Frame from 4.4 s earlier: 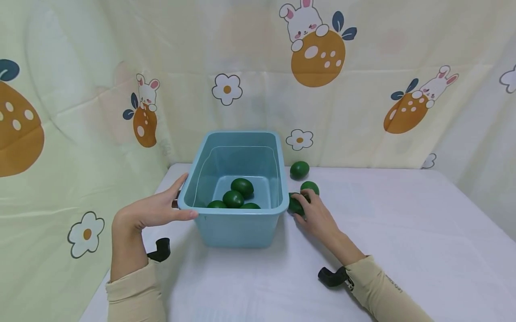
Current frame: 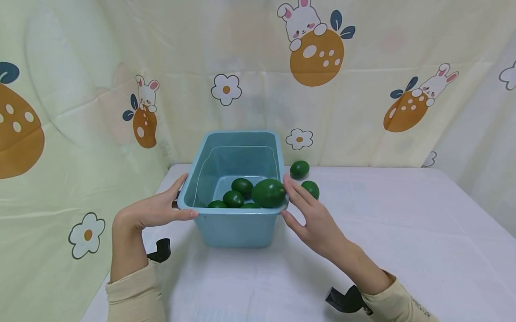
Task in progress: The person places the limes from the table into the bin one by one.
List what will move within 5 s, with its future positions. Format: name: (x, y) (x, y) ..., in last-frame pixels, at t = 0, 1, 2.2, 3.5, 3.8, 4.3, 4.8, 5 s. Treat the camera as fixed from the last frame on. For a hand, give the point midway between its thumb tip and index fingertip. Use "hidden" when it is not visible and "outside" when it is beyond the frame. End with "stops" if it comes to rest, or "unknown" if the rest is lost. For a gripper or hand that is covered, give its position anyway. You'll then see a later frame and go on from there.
green lime: (310, 191) (310, 191) (310, 191) (305, 184) (307, 164) (291, 136) (282, 173) hidden
right hand: (291, 196) (315, 176) (316, 190) (315, 188) (320, 172) (299, 168) (276, 193) (275, 199)

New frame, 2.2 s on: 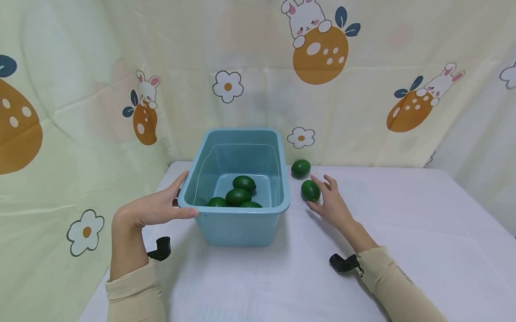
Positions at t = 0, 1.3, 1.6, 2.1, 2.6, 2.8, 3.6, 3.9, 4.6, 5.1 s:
green lime: (310, 191) (308, 185) (311, 165) (298, 141) (286, 177) hidden hidden hidden hidden hidden
right hand: (317, 190) (316, 187) (322, 172) (301, 168) (277, 193) (277, 199) (325, 165) (334, 159) (309, 163) (314, 170)

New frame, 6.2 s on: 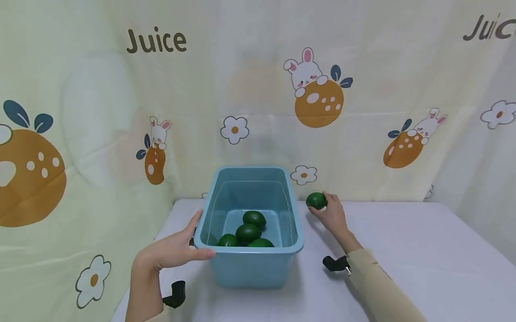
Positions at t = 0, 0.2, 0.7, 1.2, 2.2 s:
green lime: (316, 201) (324, 196) (343, 175) (312, 193) (283, 218)
right hand: (323, 198) (332, 193) (349, 175) (316, 194) (295, 212)

